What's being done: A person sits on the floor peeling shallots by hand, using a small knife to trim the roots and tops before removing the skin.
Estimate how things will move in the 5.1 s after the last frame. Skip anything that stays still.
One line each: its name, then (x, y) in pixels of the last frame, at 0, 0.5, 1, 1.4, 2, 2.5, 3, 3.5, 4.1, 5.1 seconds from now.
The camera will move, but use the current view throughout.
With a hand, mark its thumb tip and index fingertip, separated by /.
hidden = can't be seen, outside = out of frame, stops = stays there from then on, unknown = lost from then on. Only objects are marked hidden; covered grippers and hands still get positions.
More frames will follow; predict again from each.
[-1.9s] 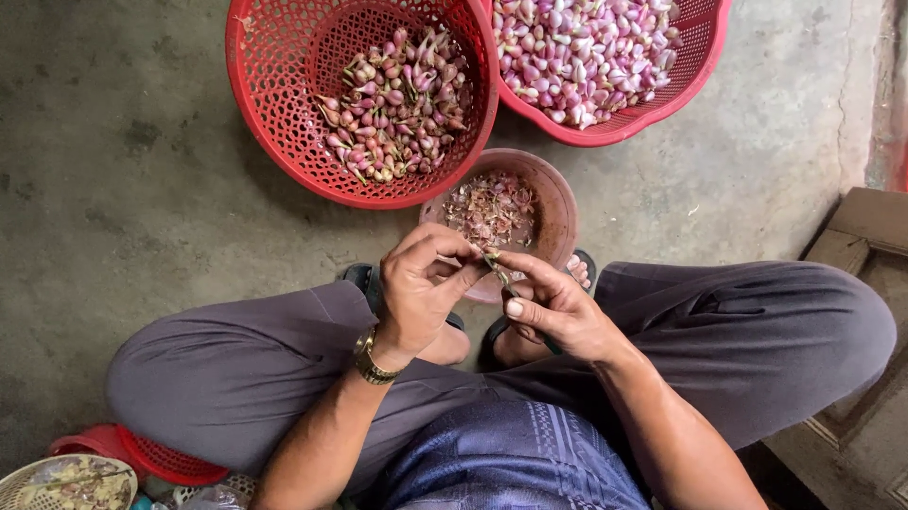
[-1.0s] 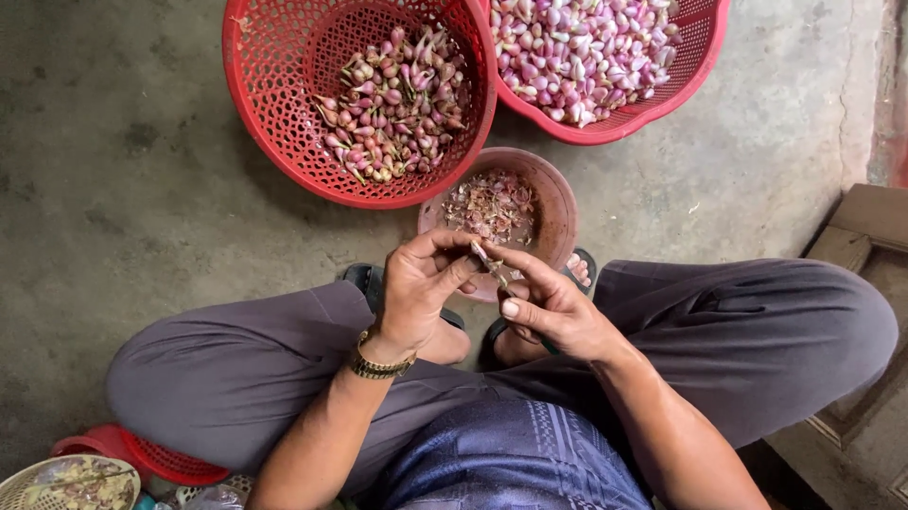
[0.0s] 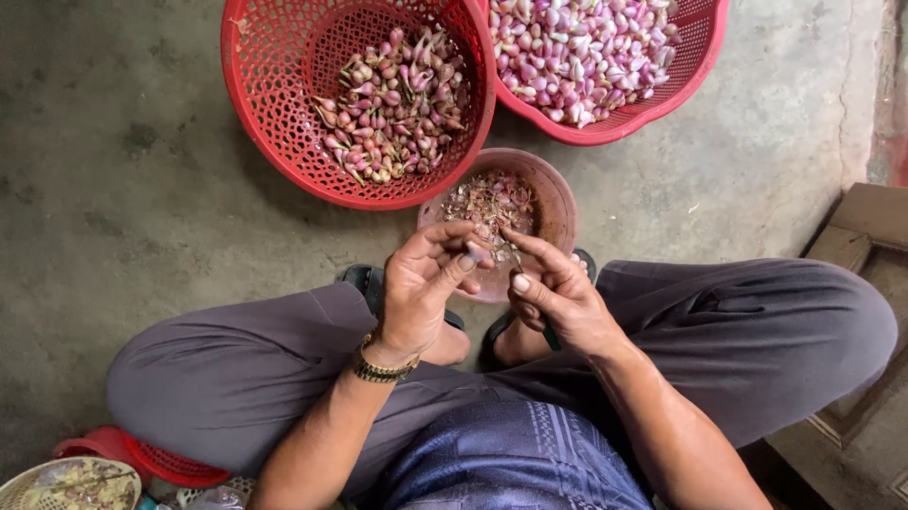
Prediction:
small green-handled knife: (526, 280) (519, 288) (516, 285) (541, 268) (533, 268) (516, 275) (530, 264) (546, 255) (516, 294) (511, 290)
pale elongated shallot: hidden hidden hidden hidden hidden (393, 155) (480, 264) (448, 257) (451, 255) (458, 270)
left hand: (475, 255)/(470, 227) (490, 260)/(476, 230) (483, 259)/(474, 249) (484, 193)/(487, 185) (380, 148)/(393, 157) (401, 167)/(392, 161) (482, 275)/(489, 229) (466, 271)/(459, 234) (460, 254)/(465, 233) (492, 276)/(475, 266)
right hand: (522, 283)/(507, 236) (515, 300)/(497, 247) (513, 294)/(501, 247) (540, 247)/(533, 205) (502, 281)/(517, 222) (503, 277)/(497, 228) (503, 272)/(524, 208) (524, 260)/(544, 205) (514, 293)/(492, 237) (510, 297)/(492, 254)

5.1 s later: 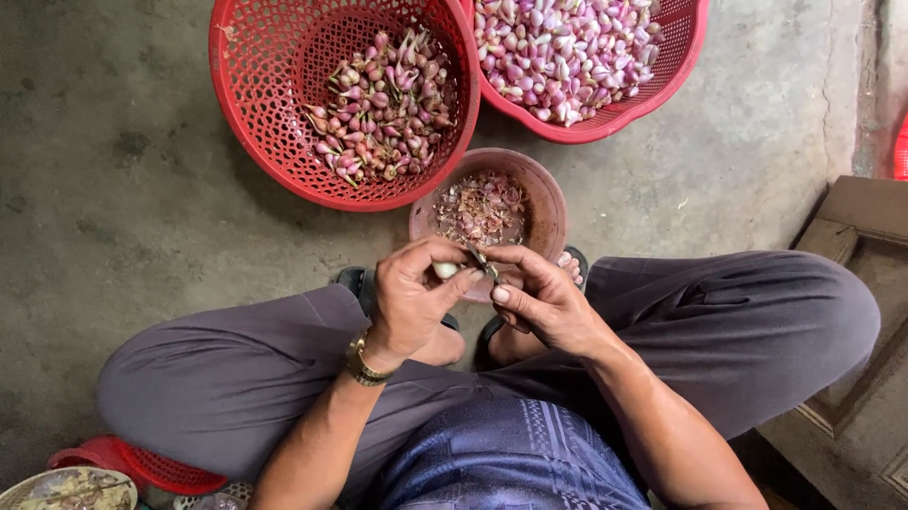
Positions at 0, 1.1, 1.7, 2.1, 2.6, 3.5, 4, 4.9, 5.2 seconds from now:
small green-handled knife: (502, 286) (507, 288) (508, 284) (502, 286) (509, 282) (501, 290) (504, 289) (525, 284) (513, 313)
pale elongated shallot: (448, 268) (466, 256) (466, 257) (454, 253) (464, 250) (449, 257) (452, 257) (510, 70) hidden
left hand: (482, 273)/(465, 263) (477, 265)/(473, 245) (477, 264)/(471, 242) (476, 263)/(462, 241) (476, 258)/(464, 241) (464, 257)/(455, 244) (476, 260)/(463, 252) (525, 85)/(532, 48) (482, 88)/(486, 75)
right hand: (501, 294)/(482, 251) (506, 289)/(493, 249) (511, 282)/(493, 245) (506, 288)/(484, 247) (510, 279)/(489, 240) (500, 299)/(482, 236) (504, 301)/(482, 244) (518, 271)/(515, 233) (504, 303)/(493, 262)

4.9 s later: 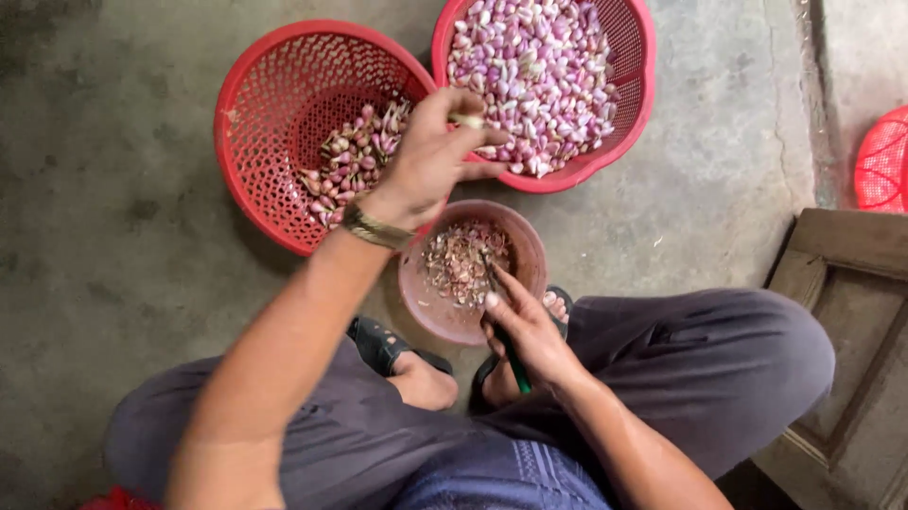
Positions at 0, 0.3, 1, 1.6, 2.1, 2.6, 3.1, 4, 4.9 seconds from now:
small green-handled knife: (501, 315) (491, 344) (501, 327) (486, 367) (501, 290) (493, 267) (492, 287) (495, 293) (504, 293)
small pale shallot: hidden hidden (384, 198) (400, 310) (451, 260) (457, 242) (471, 270) (463, 264) (462, 258)
left hand: (481, 134)/(487, 103) (443, 138)/(447, 127) (371, 201)/(372, 179) (394, 314)/(400, 292) (453, 268)/(450, 247) (460, 249)/(452, 233) (491, 287)/(471, 273) (473, 273)/(455, 262) (461, 266)/(457, 243)
right hand: (493, 302)/(490, 266) (481, 333)/(471, 296) (494, 294)/(494, 314) (485, 364)/(469, 303) (504, 290)/(468, 247) (492, 279)/(467, 222) (496, 290)/(474, 260) (497, 303)/(471, 261) (501, 296)/(477, 248)

